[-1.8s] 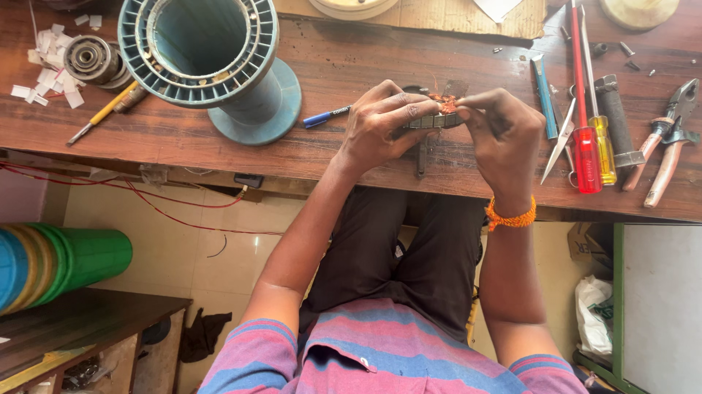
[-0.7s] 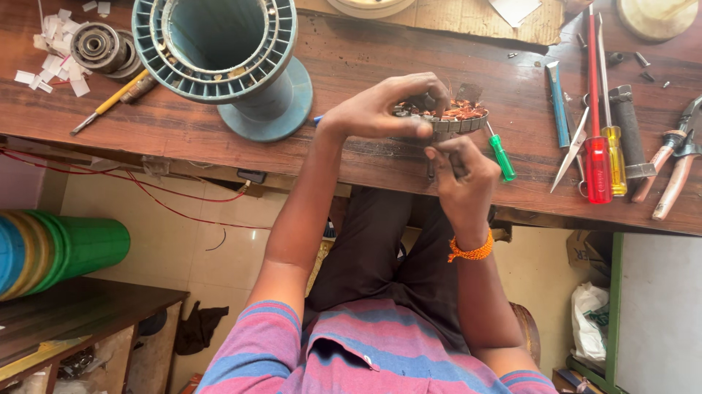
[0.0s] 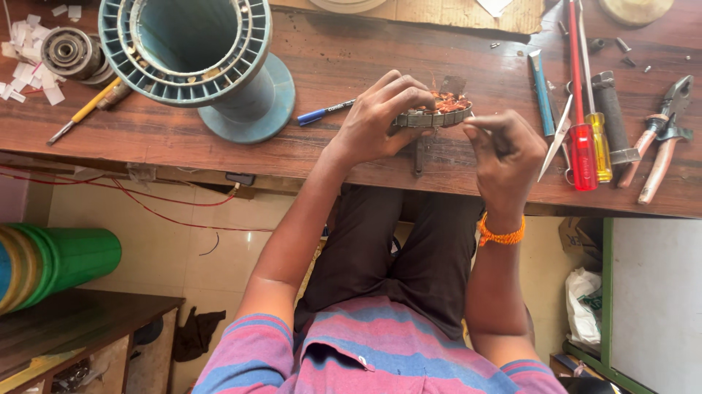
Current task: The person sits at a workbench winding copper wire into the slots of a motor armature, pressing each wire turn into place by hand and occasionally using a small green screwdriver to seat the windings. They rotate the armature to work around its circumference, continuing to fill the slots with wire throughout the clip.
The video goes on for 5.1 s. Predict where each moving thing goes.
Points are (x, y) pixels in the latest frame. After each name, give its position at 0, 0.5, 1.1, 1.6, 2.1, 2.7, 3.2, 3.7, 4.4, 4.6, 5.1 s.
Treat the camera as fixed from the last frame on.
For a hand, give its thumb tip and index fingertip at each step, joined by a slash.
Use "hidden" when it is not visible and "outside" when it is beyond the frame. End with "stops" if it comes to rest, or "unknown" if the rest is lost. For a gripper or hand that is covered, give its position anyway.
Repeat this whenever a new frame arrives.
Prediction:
left hand: (427, 133)/(431, 104) (426, 133)/(433, 103) (434, 139)/(429, 105) (436, 133)/(433, 105) (444, 99)/(426, 91) (415, 114)/(421, 108) (433, 131)/(430, 107) (433, 131)/(430, 104) (414, 115)/(426, 109) (411, 117)/(420, 110) (428, 114)/(430, 96)
right hand: (465, 125)/(473, 123) (454, 109)/(461, 104) (457, 101)/(462, 94) (447, 110)/(453, 109) (450, 85)/(453, 77) (424, 139)/(432, 140) (455, 140)/(461, 137) (446, 97)/(450, 93) (434, 119)/(445, 125) (428, 136)/(436, 137) (428, 143)/(435, 149)

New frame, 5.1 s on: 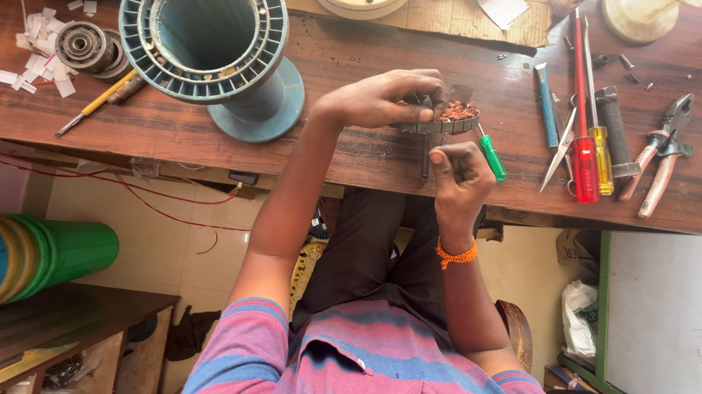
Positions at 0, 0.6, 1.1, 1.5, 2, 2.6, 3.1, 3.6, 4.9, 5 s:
left hand: (434, 121)/(436, 104) (436, 141)/(437, 113) (440, 141)/(441, 108) (450, 103)/(449, 96) (425, 119)/(430, 113) (434, 141)/(434, 110) (442, 103)/(430, 87) (425, 117)/(430, 109) (433, 136)/(423, 111) (432, 136)/(422, 111)
right hand: (433, 150)/(439, 156) (465, 146)/(473, 142) (454, 100)/(459, 98) (456, 90)/(468, 94) (427, 148)/(434, 150) (474, 137)/(480, 138) (452, 92)/(458, 89) (437, 121)/(450, 128) (464, 119)/(472, 117) (457, 114)/(463, 111)

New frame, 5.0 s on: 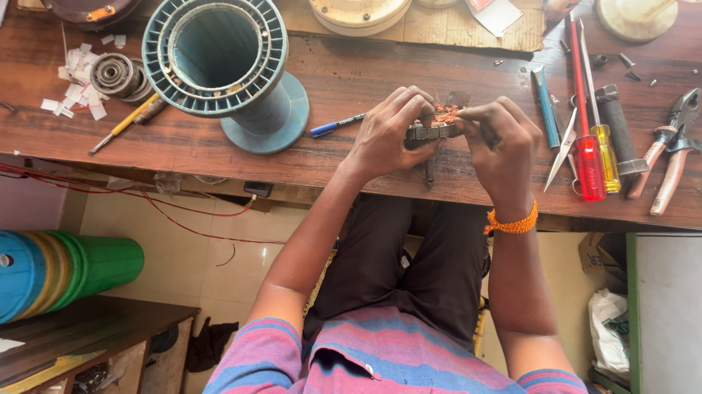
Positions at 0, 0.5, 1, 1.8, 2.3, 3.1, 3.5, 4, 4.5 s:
left hand: (436, 142)/(424, 118) (439, 139)/(425, 120) (450, 118)/(429, 112) (420, 131)/(424, 123) (442, 144)/(446, 116) (449, 123)/(438, 107) (428, 123)/(434, 118) (435, 155)/(444, 115) (447, 141)/(446, 118)
right hand: (458, 119)/(464, 116) (460, 133)/(470, 128) (450, 100)/(454, 95) (429, 154)/(436, 155) (463, 149)/(470, 150) (450, 104)/(462, 101) (447, 116)/(463, 120) (428, 167)/(432, 163) (484, 136)/(490, 133)

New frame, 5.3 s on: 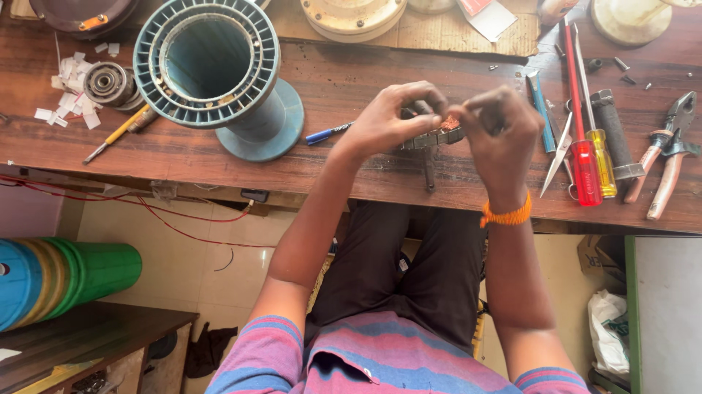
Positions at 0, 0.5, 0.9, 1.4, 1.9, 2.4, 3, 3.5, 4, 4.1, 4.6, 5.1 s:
left hand: (437, 123)/(442, 117) (423, 139)/(426, 126) (447, 151)/(445, 121) (426, 147)/(427, 119) (437, 145)/(433, 122) (441, 145)/(434, 119) (424, 126)/(431, 123) (427, 156)/(433, 124) (441, 144)/(433, 124) (442, 145)/(433, 126) (444, 124)/(436, 102) (418, 129)/(423, 124)
right hand: (449, 102)/(468, 107) (426, 160)/(436, 163) (461, 155)/(467, 156) (450, 128)/(457, 125) (452, 122)/(460, 116) (445, 105)/(451, 100) (442, 117)/(450, 118) (421, 166)/(430, 172) (465, 140)/(475, 139) (458, 133)/(470, 134) (444, 106)/(458, 107) (435, 124)/(452, 133)

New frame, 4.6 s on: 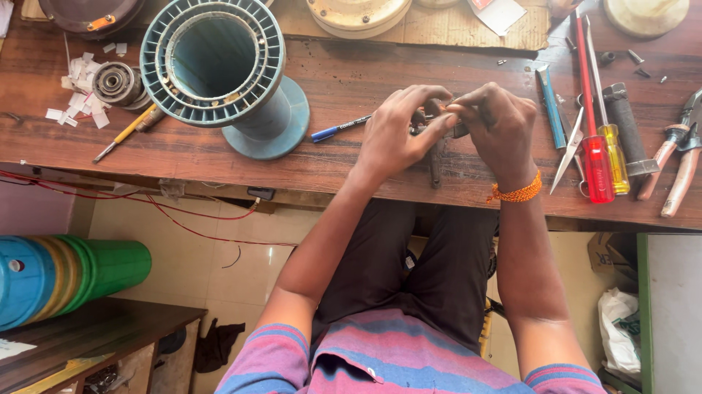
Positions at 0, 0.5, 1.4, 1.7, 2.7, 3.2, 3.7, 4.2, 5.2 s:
left hand: (451, 120)/(443, 98) (424, 125)/(430, 121) (447, 149)/(451, 115) (447, 146)/(438, 125) (445, 141)/(438, 122) (441, 119)/(443, 115) (419, 132)/(427, 123) (416, 132)/(426, 121) (422, 149)/(432, 117)
right hand: (451, 102)/(465, 103) (442, 121)/(459, 129) (463, 160)/(461, 153) (475, 139)/(476, 138) (444, 107)/(448, 103) (444, 103)/(460, 103) (428, 152)/(436, 150) (426, 155)/(427, 154) (438, 152)/(440, 146)

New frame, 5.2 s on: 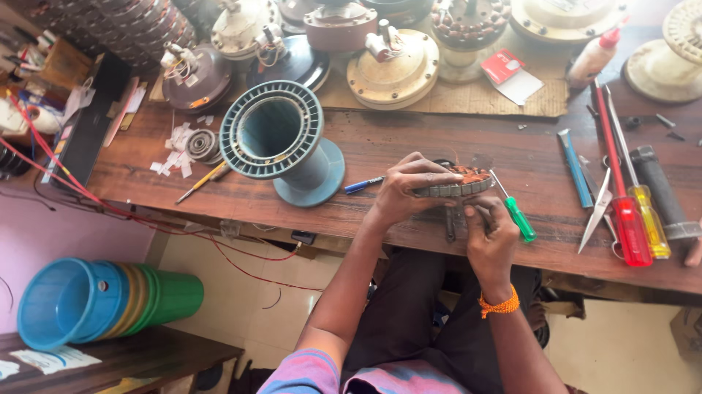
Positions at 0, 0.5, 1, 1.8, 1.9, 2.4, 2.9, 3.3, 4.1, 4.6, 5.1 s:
motor armature with copper windings: (453, 183) (447, 184) (437, 184) (444, 182) (448, 183) (460, 183) (466, 184) stops
left hand: (451, 204)/(459, 175) (442, 202)/(444, 176) (437, 207)/(434, 177) (441, 201)/(444, 177) (445, 200)/(448, 178) (462, 200)/(459, 178) (464, 200)/(461, 180) (474, 200)/(468, 178) (476, 174)/(480, 166) (451, 187)/(457, 177) (479, 201)/(476, 178)
right hand: (468, 208)/(470, 202) (459, 210)/(462, 207) (452, 212)/(455, 212) (458, 211)/(459, 211) (464, 212)/(465, 212) (482, 213)/(484, 216) (489, 211)/(489, 211) (495, 187)/(500, 185) (474, 161)/(495, 162) (460, 209)/(471, 219) (506, 212)/(510, 208)

